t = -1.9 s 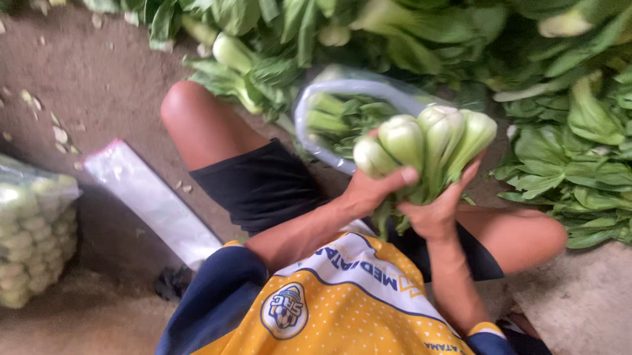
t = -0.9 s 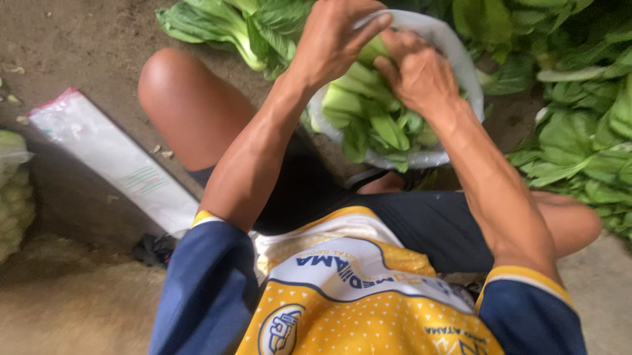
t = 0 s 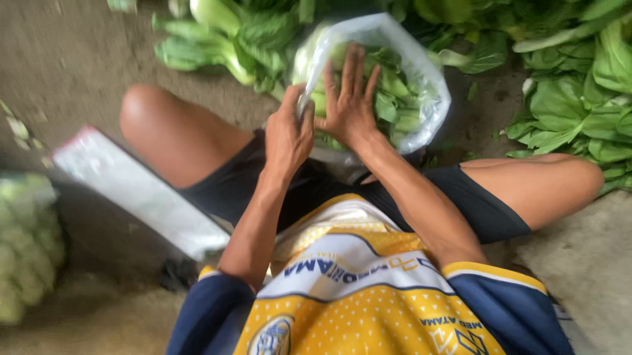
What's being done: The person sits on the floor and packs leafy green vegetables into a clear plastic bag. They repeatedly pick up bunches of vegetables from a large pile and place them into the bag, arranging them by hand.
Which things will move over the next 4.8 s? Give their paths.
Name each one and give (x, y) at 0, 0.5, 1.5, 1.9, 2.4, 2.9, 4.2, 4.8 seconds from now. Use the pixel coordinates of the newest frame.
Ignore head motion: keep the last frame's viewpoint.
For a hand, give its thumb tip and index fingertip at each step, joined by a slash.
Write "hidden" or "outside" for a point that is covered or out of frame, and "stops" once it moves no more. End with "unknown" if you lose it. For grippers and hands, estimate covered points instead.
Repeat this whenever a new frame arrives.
clear plastic bag: (373, 87) (384, 95) (357, 110) stops
bunch of bok choy: (360, 99) (347, 90) hidden hidden hidden hidden hidden hidden
bunch of bok choy: hidden hidden (370, 129) (410, 139) (586, 184) (518, 125) outside (557, 163)
left hand: (309, 104)/(301, 86) (293, 54)/(302, 37) (381, 141)/(377, 118) (418, 146)/(431, 114) (567, 190)/(571, 139) (521, 141)/(534, 89) (601, 173)/(601, 124) (511, 173)/(507, 119)
right hand: (309, 119)/(332, 61) (461, 103)/(471, 80) outside outside outside outside outside outside

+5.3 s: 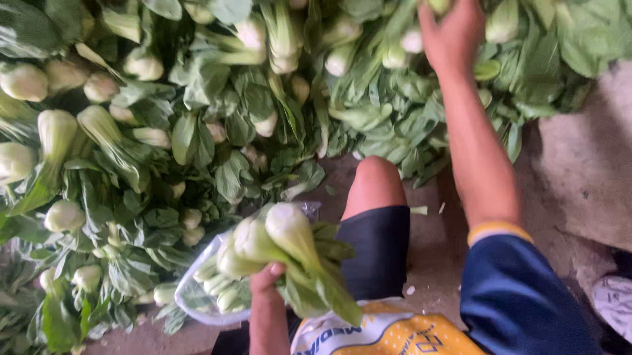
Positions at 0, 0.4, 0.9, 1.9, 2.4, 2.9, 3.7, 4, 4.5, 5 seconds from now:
clear plastic bag: (229, 276) (229, 276) (229, 276) (258, 266) (264, 263) (254, 264) (245, 263) (247, 268) (262, 270) (258, 268)
bunch of bok choy: (281, 251) (255, 234) (228, 277) (231, 286) (303, 259) (294, 259) (290, 258) (295, 261) (299, 264) (295, 257)
left hand: (276, 268)/(272, 235) (261, 250)/(241, 224) (228, 299)/(213, 259) (233, 314)/(231, 288) (303, 282)/(283, 236) (297, 234)/(280, 217) (292, 223)/(286, 221) (305, 243)/(293, 219) (335, 271)/(321, 236) (334, 265)/(313, 232)

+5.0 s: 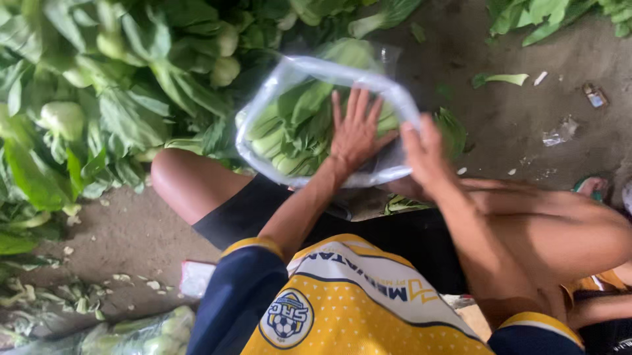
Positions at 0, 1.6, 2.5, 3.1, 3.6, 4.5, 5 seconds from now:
clear plastic bag: (326, 118) (301, 135) (271, 122) stops
bunch of bok choy: (341, 120) (329, 130) hidden hidden hidden hidden hidden
bunch of bok choy: hidden hidden (559, 0) outside (380, 57) outside (322, 15)
left hand: (397, 132)/(376, 87) (232, 159)/(205, 154) (567, 29)/outside (516, 42)/outside (406, 55)/(364, 17) outside (337, 35)/outside
right hand: (404, 124)/(402, 124) outside outside outside unknown

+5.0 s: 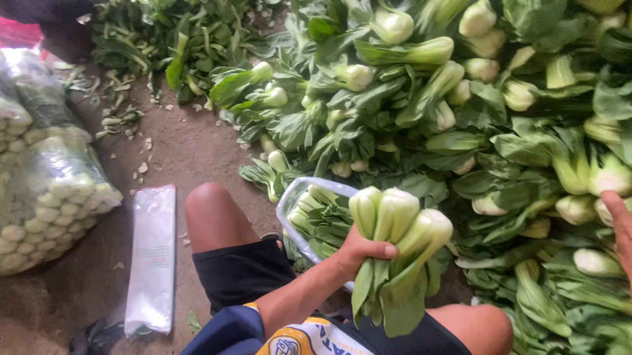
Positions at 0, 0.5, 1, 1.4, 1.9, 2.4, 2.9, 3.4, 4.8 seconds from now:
clear plastic bag: (321, 227) (321, 227) (321, 227) (321, 227) (338, 236) (332, 230) (331, 234) (330, 235) (331, 248)
bunch of bok choy: (397, 242) (371, 232) (372, 247) (381, 261) (324, 241) (333, 259) (333, 248) (342, 251) (326, 257)
left hand: (393, 252)/(404, 218) (375, 251)/(376, 217) (363, 262)/(364, 241) (323, 244)/(324, 224) (316, 202)/(318, 199) (332, 198)/(336, 190) (292, 241)/(289, 224) (285, 253)/(283, 250) (297, 258)/(324, 231)
right hand: (603, 221)/(612, 188) outside (342, 289)/(430, 252) (371, 285)/(407, 243) (318, 268)/(333, 208) (333, 227)/(337, 214) (299, 274)/(299, 266) (300, 269)/(303, 264) (373, 269)/(399, 258)

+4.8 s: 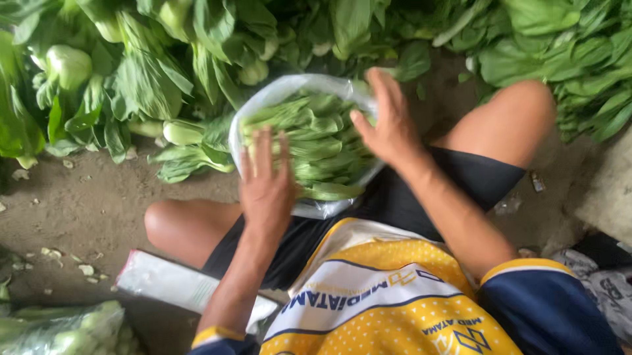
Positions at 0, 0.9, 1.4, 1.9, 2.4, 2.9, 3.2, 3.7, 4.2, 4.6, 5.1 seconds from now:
clear plastic bag: (308, 143) (328, 148) stops
bunch of bok choy: hidden hidden outside (414, 122) (533, 95) (457, 148) (454, 131) (577, 101) (492, 139) (410, 148) (407, 138)
left hand: (286, 177)/(281, 131) (311, 190)/(287, 133) (487, 110)/(505, 49) (438, 127)/(419, 93) (537, 121)/(520, 51) (468, 156)/(464, 120) (467, 141)/(457, 100) (531, 126)/(498, 61) (462, 155)/(446, 112) (408, 164)/(398, 129) (418, 167)/(408, 120)

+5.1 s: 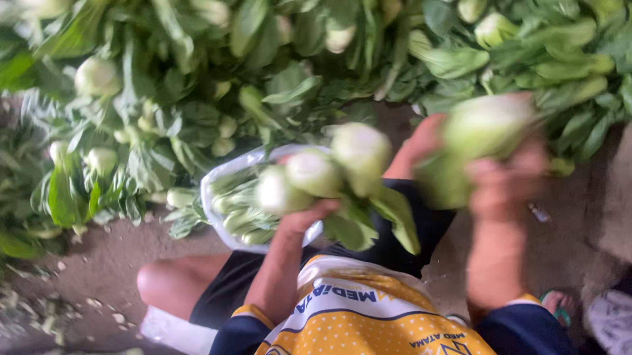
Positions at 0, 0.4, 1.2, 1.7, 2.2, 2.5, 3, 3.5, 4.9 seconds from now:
clear plastic bag: (257, 199) (257, 199) (257, 199) (286, 184) (279, 188) (277, 185) (276, 177) (282, 186) (291, 178)
bunch of bok choy: (331, 182) (306, 184) (225, 229) (305, 176) (314, 187) (306, 180) (304, 173) (308, 176) (297, 170)
left hand: (343, 206)/(332, 167) (318, 203)/(287, 167) (246, 252)/(232, 226) (308, 203)/(287, 164) (314, 212)/(294, 170) (306, 157)/(291, 148) (307, 150)/(303, 146) (337, 195)/(333, 174) (230, 220)/(211, 216)
right hand: (472, 162)/(501, 115) (325, 188)/(355, 118) (267, 242)/(256, 189) (319, 136)/(323, 136) (307, 143)/(314, 141) (304, 141)/(309, 138) (295, 134)/(301, 128) (332, 164)/(337, 154) (330, 144)/(337, 132)

